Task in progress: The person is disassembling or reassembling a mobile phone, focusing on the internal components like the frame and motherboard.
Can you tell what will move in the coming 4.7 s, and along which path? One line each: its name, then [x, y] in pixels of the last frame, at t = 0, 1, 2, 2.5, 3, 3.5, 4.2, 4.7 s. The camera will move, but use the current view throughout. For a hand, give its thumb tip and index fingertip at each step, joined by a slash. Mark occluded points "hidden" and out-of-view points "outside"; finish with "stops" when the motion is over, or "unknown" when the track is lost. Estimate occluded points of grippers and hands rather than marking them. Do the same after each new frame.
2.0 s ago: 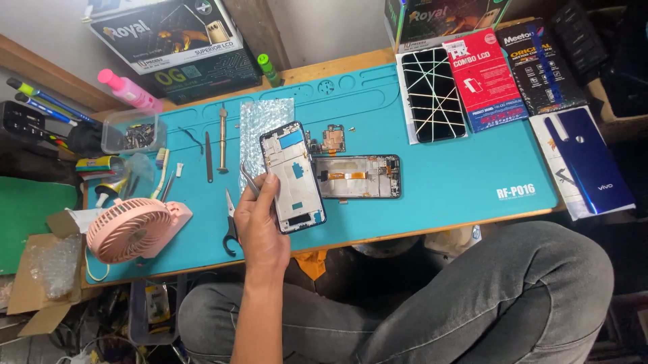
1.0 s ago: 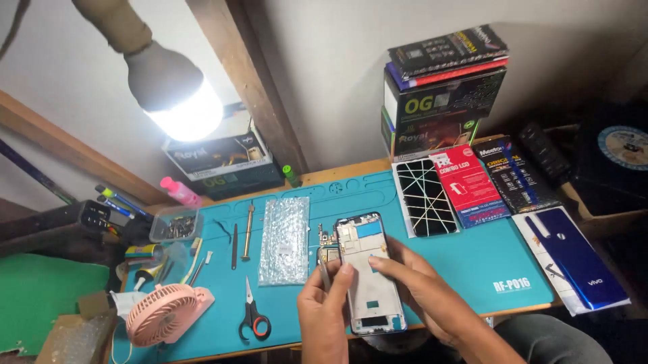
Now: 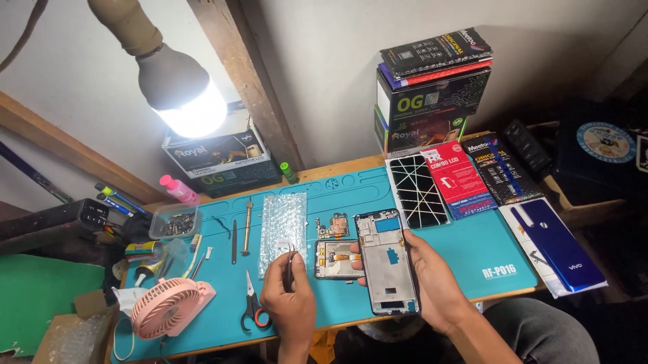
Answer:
silver phone frame with blue stickers: [387, 263] [421, 237] [462, 198] [430, 207] [410, 217] [382, 238] [384, 245] [383, 244]
silver tweezers: [290, 271] [300, 270] [301, 225] [297, 225] [296, 226] [310, 228] [357, 250] [357, 245]
left hand: [296, 259]/[296, 254] [311, 257]/[311, 254] [317, 216]/[325, 220] [305, 229]/[304, 222] [304, 226]/[303, 222] [333, 227]/[330, 235] [386, 244]/[383, 239] [382, 239]/[380, 230]
right hand: [405, 229]/[362, 230] [431, 221]/[416, 205] [490, 211]/[498, 209] [457, 216]/[460, 205] [436, 222]/[442, 206] [411, 235]/[400, 217] [398, 246]/[385, 227] [396, 246]/[381, 228]

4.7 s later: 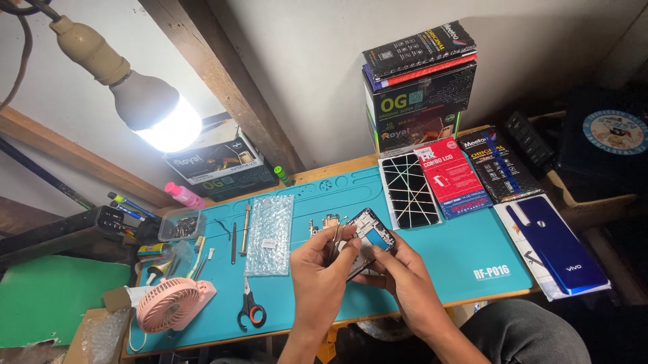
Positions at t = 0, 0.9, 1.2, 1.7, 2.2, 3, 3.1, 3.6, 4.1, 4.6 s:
silver phone frame with blue stickers: [360, 244] [362, 238] [362, 241] [361, 252] [359, 257] [358, 259] [358, 261] [357, 268] [362, 274] [382, 283]
silver tweezers: [333, 246] [348, 241] [346, 240] [331, 235] [339, 234] [340, 237] [339, 238] [337, 235] [328, 240] [332, 256]
left hand: [356, 240]/[356, 230] [374, 235]/[370, 225] [374, 236]/[371, 232] [358, 229]/[356, 222] [363, 232]/[358, 220] [365, 233]/[359, 227] [364, 233]/[360, 228] [363, 233]/[357, 228] [348, 235]/[345, 228] [358, 251]/[361, 247]
right hand: [373, 246]/[362, 228] [371, 254]/[368, 214] [383, 256]/[368, 219] [383, 249]/[365, 221] [381, 250]/[363, 224] [381, 250]/[363, 224] [381, 250]/[363, 224] [381, 253]/[362, 225] [396, 241]/[377, 230] [383, 230]/[375, 243]

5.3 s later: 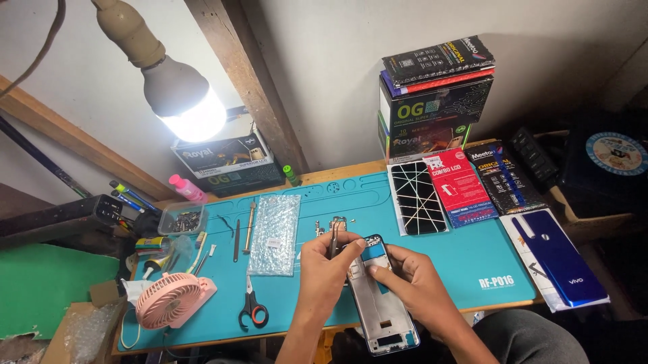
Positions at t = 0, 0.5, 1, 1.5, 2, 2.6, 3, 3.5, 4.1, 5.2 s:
silver phone frame with blue stickers: [379, 294] [384, 289] [380, 292] [405, 241] [422, 208] [396, 232] [394, 239] [399, 225] [401, 220] [424, 213]
silver tweezers: [333, 243] [326, 245] [333, 243] [272, 243] [273, 246] [268, 247] [270, 250] [271, 250] [271, 251] [279, 255]
left hand: [362, 240]/[363, 245] [350, 238]/[354, 235] [363, 238]/[362, 241] [279, 239]/[273, 221] [276, 246]/[272, 232] [270, 245]/[267, 233] [271, 244]/[270, 237] [282, 243]/[273, 239] [279, 245]/[275, 238] [147, 306]/[196, 283]
right hand: [369, 267]/[358, 246] [376, 261]/[366, 244] [373, 264]/[362, 246] [418, 234]/[419, 215] [437, 214]/[450, 195] [413, 220]/[418, 203] [402, 229]/[414, 208] [406, 228]/[406, 219] [409, 227]/[407, 214] [436, 211]/[438, 199]

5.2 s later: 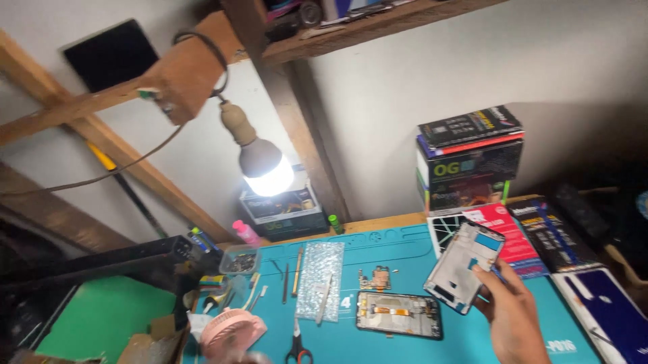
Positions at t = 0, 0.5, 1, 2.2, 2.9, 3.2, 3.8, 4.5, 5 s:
silver phone frame with blue stickers: [465, 266] hidden hidden [445, 268] [437, 273] [407, 286] [317, 277] stops
dark phone chassis with orange flex cable: [399, 314] [399, 314] [399, 314] [399, 314] [399, 314] [399, 314] [399, 314] [396, 309] [423, 294]
silver tweezers: [324, 299] [324, 299] [324, 299] [325, 287] [319, 280] [364, 309] [290, 291] [346, 316] [342, 314]

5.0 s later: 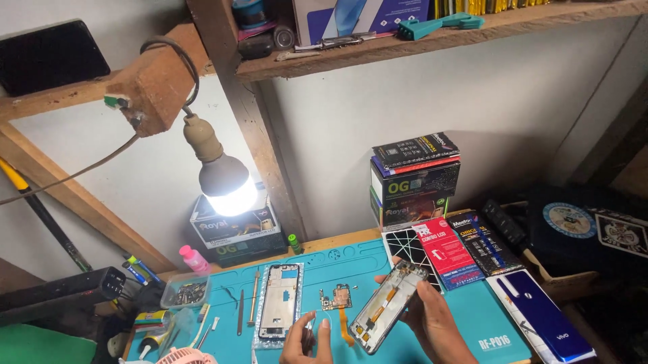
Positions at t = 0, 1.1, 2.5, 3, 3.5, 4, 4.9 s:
dark phone chassis with orange flex cable: [388, 306] [415, 315] [409, 316] [412, 317] [416, 322] stops
silver tweezers: [308, 337] [321, 327] [324, 328] [324, 328] [324, 329] stops
right hand: [415, 278]/[395, 261] [435, 272]/[387, 276] [436, 286]/[387, 290] [438, 280]/[391, 279] [438, 277]/[391, 266] stops

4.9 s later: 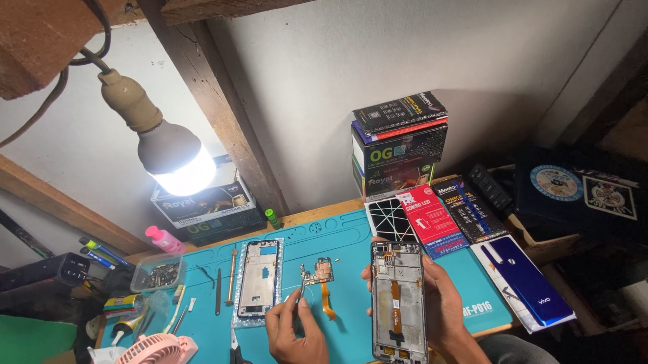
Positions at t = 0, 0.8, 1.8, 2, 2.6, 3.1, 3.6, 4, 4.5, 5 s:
dark phone chassis with orange flex cable: [399, 302] [411, 297] [393, 290] stops
silver tweezers: [298, 308] [366, 300] stops
slim metal precision screwdriver: [231, 275] [231, 275] [231, 275] [231, 275] [231, 264] [297, 290] [339, 305] [346, 303] stops
left hand: [302, 301]/[298, 290] [361, 285]/[351, 274] [229, 330]/[229, 316] [233, 317]/[233, 303] [226, 272]/[226, 264] [300, 298]/[296, 285] [345, 302]/[347, 295] [355, 299]/[356, 292] [360, 296]/[362, 289] [361, 294]/[362, 287]
right hand: [424, 254]/[375, 244] [439, 250]/[388, 243] [408, 244]/[375, 246] [409, 244]/[375, 246] [409, 252]/[365, 258] [409, 254]/[366, 257] [411, 255]/[367, 262] [409, 254]/[366, 261] [409, 256]/[365, 266] [409, 257]/[364, 267]

